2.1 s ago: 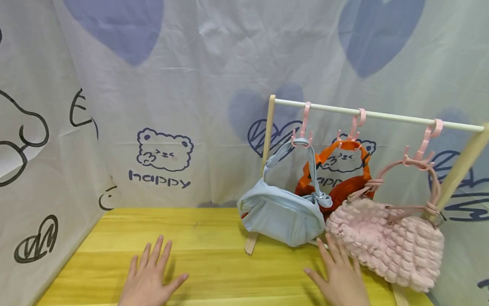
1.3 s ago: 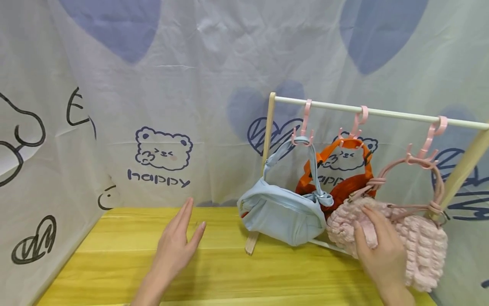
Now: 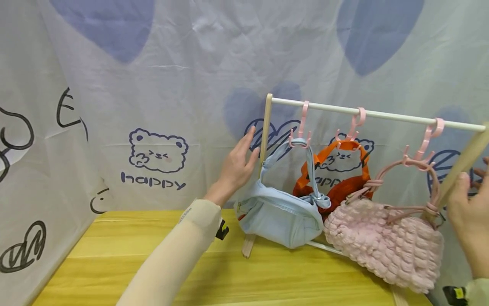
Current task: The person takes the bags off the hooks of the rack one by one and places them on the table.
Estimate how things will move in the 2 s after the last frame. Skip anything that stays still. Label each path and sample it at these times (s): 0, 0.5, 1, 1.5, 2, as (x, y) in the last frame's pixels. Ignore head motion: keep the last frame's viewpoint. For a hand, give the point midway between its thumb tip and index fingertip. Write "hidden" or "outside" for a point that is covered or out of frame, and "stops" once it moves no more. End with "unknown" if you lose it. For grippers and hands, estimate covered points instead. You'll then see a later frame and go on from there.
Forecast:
wooden rack with white rail and pink hooks: (374, 114) (374, 114) (374, 113) (355, 113) (318, 108)
light blue handbag: (280, 216) (280, 216) (280, 216) (268, 215) (241, 216)
orange bag: (337, 190) (337, 190) (337, 190) (323, 188) (296, 184)
left hand: (254, 138) (261, 138) (261, 138) (246, 138) (217, 139)
right hand: (464, 162) (455, 167) (452, 168) (429, 163) (391, 155)

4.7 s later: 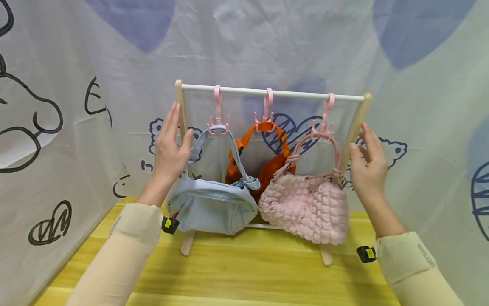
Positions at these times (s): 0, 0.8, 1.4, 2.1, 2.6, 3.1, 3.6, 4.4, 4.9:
left hand: (186, 118) (214, 91) (220, 95) stops
right hand: (349, 134) (294, 129) (250, 138) (232, 142) (230, 140) (231, 138) (231, 135) (232, 129) (231, 127)

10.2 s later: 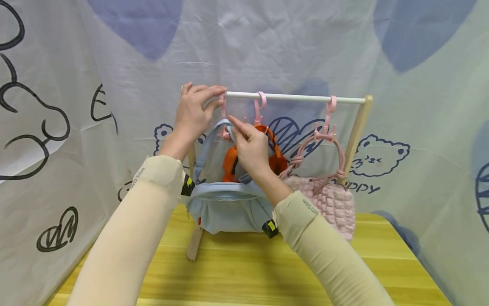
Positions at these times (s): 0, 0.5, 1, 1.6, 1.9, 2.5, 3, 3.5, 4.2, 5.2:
light blue handbag: (230, 207) (231, 207) (235, 211) (241, 214) (243, 216) (246, 223) (244, 229) (243, 231) (237, 241) (228, 237)
right hand: (229, 124) (231, 125) (237, 129) (247, 129) (254, 130) (265, 138) (266, 146) (261, 151) (263, 157) (254, 192)

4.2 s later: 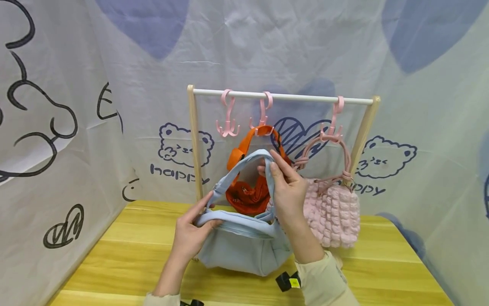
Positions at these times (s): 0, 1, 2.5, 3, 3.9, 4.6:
light blue handbag: (241, 241) (232, 235) (210, 243) (184, 247) (144, 251) (138, 249)
left hand: (217, 204) (202, 198) (179, 200) (158, 201) (131, 197) (134, 195)
right hand: (268, 157) (259, 192) (236, 212) (213, 213) (181, 216) (179, 218)

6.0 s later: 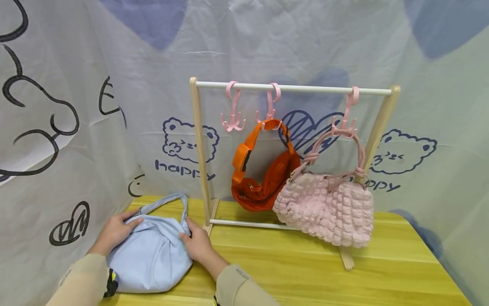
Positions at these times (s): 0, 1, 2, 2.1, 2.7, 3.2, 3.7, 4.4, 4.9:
light blue handbag: (150, 253) (144, 265) stops
left hand: (144, 210) (144, 206) (173, 187) (177, 186) (204, 162) (230, 127) (268, 100) (274, 96) (274, 96)
right hand: (185, 220) (192, 221) (225, 218) (230, 216) (276, 186) (295, 155) (301, 134) (284, 126) (277, 126)

